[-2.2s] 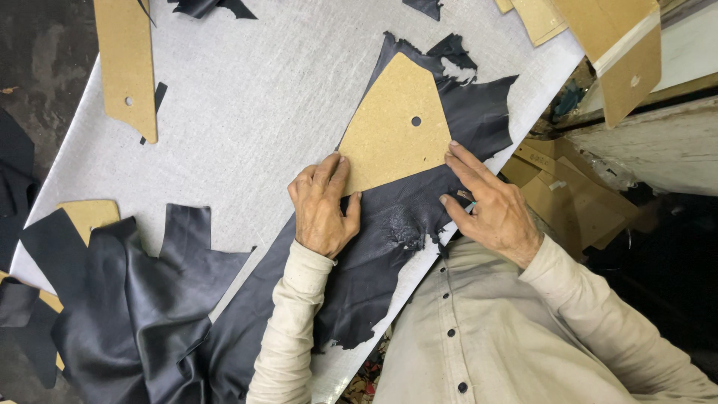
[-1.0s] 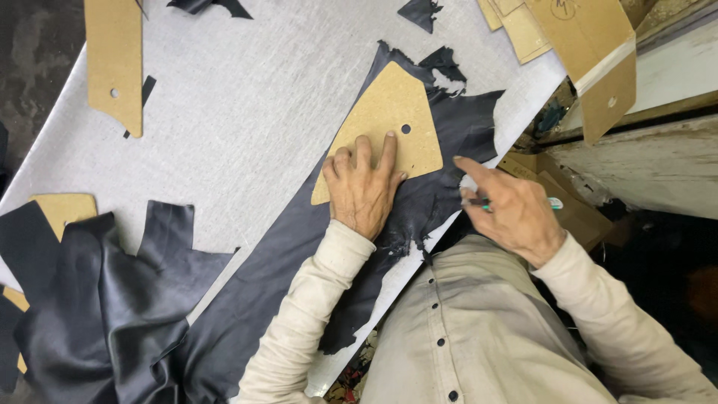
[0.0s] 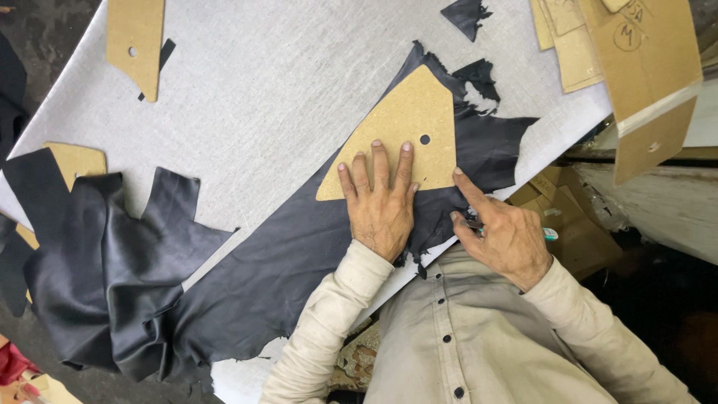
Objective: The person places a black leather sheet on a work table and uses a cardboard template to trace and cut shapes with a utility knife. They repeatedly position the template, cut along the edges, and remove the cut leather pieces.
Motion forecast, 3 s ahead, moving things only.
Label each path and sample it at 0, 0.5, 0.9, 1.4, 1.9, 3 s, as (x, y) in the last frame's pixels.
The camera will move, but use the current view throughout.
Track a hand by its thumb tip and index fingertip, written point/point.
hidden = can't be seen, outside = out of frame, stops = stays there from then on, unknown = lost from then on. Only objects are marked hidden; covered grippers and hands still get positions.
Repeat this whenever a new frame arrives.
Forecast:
teal utility knife: (516, 229) (460, 207) (414, 190) (409, 203) (535, 192) (543, 217)
left hand: (415, 185)/(407, 145) (337, 156)/(347, 128) (394, 131)/(436, 98) (387, 141)/(437, 102) (377, 148)/(420, 106) (419, 149)/(439, 84)
right hand: (455, 219)/(458, 172) (583, 200)/(578, 172) (386, 207)/(362, 194) (363, 220)/(354, 205) (531, 195)/(528, 179) (514, 206)/(518, 185)

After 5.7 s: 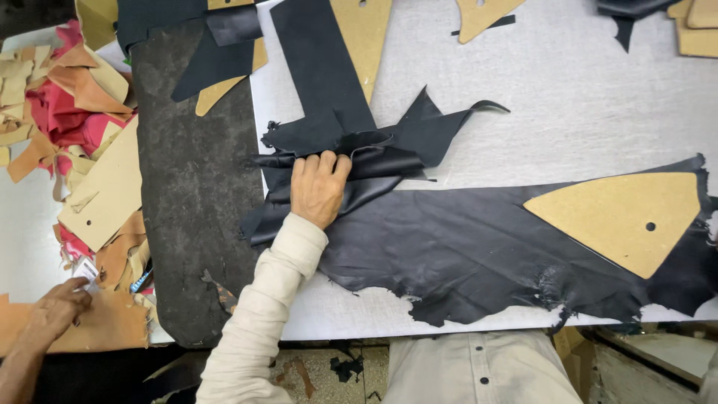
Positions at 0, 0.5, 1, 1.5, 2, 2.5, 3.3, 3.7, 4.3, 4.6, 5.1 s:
teal utility knife: hidden hidden outside (685, 192) (686, 198) outside (584, 179) (666, 181) outside (715, 299) (646, 311)
large black leather sheet: (404, 236) (371, 233) (400, 232) (400, 232) (400, 232) (400, 232) (400, 232) (400, 232) (400, 232) (441, 243) (438, 250)
left hand: (338, 168)/(342, 159) (225, 153)/(218, 150) (548, 236)/(545, 212) (606, 256)/(625, 197) (614, 260)/(634, 200) (623, 255)/(640, 196) (667, 324)/(620, 246) (655, 333)/(618, 241) (644, 302)/(622, 220) (454, 198)/(445, 156) (448, 212)/(434, 205)
right hand: (696, 238)/(712, 231) (687, 241)/(699, 234) outside (671, 201)/(678, 186) (676, 207)/(680, 189) outside (529, 219)/(504, 204) (592, 203)/(578, 185) outside (686, 287)/(707, 273) (620, 292)/(642, 269)

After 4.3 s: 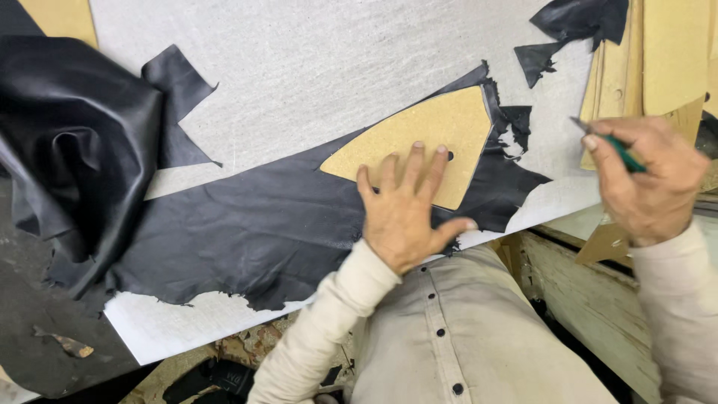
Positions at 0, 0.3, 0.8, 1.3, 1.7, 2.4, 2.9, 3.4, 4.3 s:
triangular cardboard template: (421, 144) (421, 144) (421, 144) (421, 144) (421, 144) (421, 144) (451, 92) (470, 47) (470, 47)
teal utility knife: (617, 151) (529, 206) (477, 232) (451, 191) (378, 134) (422, 99) (488, 162) (496, 185) (509, 224)
large black leather sheet: (219, 236) (268, 225) (254, 239) (265, 234) (206, 232) (195, 232) (195, 227) (213, 230) (221, 221)
triangular black leather piece: hidden hidden hidden hidden hidden hidden (412, 166) (431, 149) (423, 143)
left hand: (471, 225)/(438, 150) (284, 166)/(253, 124) (280, 184)/(265, 180) (303, 167)/(282, 150) (314, 167)/(303, 164) (315, 171)/(306, 167) (309, 178)/(300, 171) (411, 143)/(394, 103) (418, 117)/(404, 102)
right hand: (596, 141)/(598, 129) (506, 200)/(521, 182) (456, 219)/(471, 192) (446, 199)/(446, 181) (366, 156)/(343, 152) (375, 141)/(356, 136) (439, 147)/(452, 113) (480, 184)/(495, 159) (489, 209)/(508, 189)

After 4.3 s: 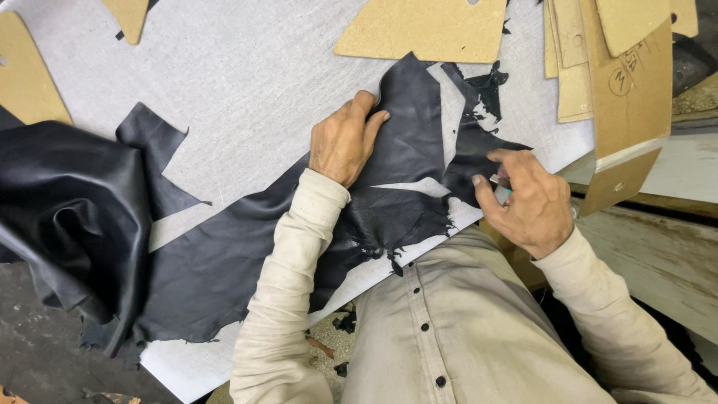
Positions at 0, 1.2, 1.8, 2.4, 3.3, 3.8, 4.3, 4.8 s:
triangular cardboard template: (432, 25) (432, 25) (432, 25) (432, 25) (432, 25) (432, 25) (432, 25) (445, 2)
teal utility knife: (505, 193) (510, 183) (456, 178) (444, 213) (431, 116) (458, 83) (488, 47) outside
triangular black leather piece: (398, 135) (387, 133) (387, 133) (387, 133) (367, 148) (446, 51) (397, 136) (332, 145)
left hand: (389, 110)/(372, 98) (435, 223)/(444, 164) (434, 222)/(443, 168) (339, 234)/(339, 210) (386, 236)/(324, 191) (379, 237)/(301, 183) (353, 157)/(353, 148) (286, 176)/(270, 164)
right hand: (481, 183)/(495, 158) (505, 189)/(512, 163) (452, 190)/(460, 171) (428, 207)/(439, 187) (411, 104)/(421, 83) (477, 129)/(466, 116) (444, 55)/(449, 28) outside

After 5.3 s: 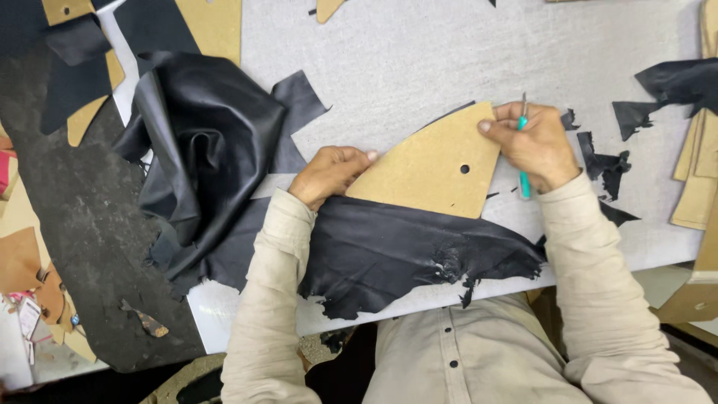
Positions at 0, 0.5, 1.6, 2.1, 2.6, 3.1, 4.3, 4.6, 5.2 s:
triangular cardboard template: (435, 166) (328, 11) hidden hidden hidden hidden hidden hidden hidden
teal utility knife: (524, 146) (548, 189) (593, 282) (619, 237) (600, 223) (579, 207) (597, 220) (660, 189) (576, 224)
large black leather sheet: (325, 247) (325, 247) (329, 237) (299, 226) (411, 216) (396, 229) (340, 205) (332, 206) (319, 212)
triangular black leather piece: (449, 113) (275, 20) hidden hidden hidden hidden hidden hidden hidden
left hand: (369, 159)/(373, 170) (284, 79)/(287, 53) (335, 72)/(309, 66) (403, 296)/(380, 264) (540, 269)/(529, 248) (268, 241)/(214, 240) (319, 236)/(279, 202) (468, 256)/(440, 180) (513, 260)/(496, 177)
right hand: (487, 125)/(487, 122) (509, 180)/(518, 172) (556, 259)/(574, 243) (587, 225)/(609, 227) (614, 177)/(633, 164) (555, 200)/(575, 177) (585, 201)/(605, 180) (648, 178)/(653, 175) (553, 199)/(561, 188)

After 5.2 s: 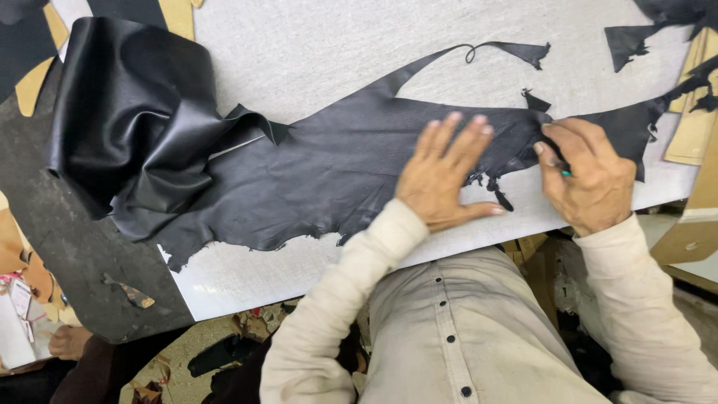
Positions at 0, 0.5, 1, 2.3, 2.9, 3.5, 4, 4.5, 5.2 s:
triangular cardboard template: hidden hidden hidden outside outside (315, 40) (407, 95) (540, 53) (339, 192)
teal utility knife: (563, 169) (553, 137) (567, 132) (400, 221) (430, 192) (465, 157) (498, 141) (622, 163) (449, 268)
large black leather sheet: (297, 174) (293, 174) (286, 179) (274, 179) stops
triangular black leather piece: hidden hidden hidden outside outside (309, 24) (384, 114) (216, 213) (213, 217)
left hand: (499, 213)/(481, 126) (367, 204)/(320, 149) (397, 228)/(365, 166) (308, 187)/(289, 157) outside unknown
right hand: (540, 144)/(548, 132) (536, 122)/(553, 123) (553, 123)/(567, 112) (379, 211)/(375, 174) (363, 128)/(370, 91) (432, 135)/(448, 101) (473, 97)/(467, 101) (621, 87)/(618, 85) (414, 269)/(411, 259)

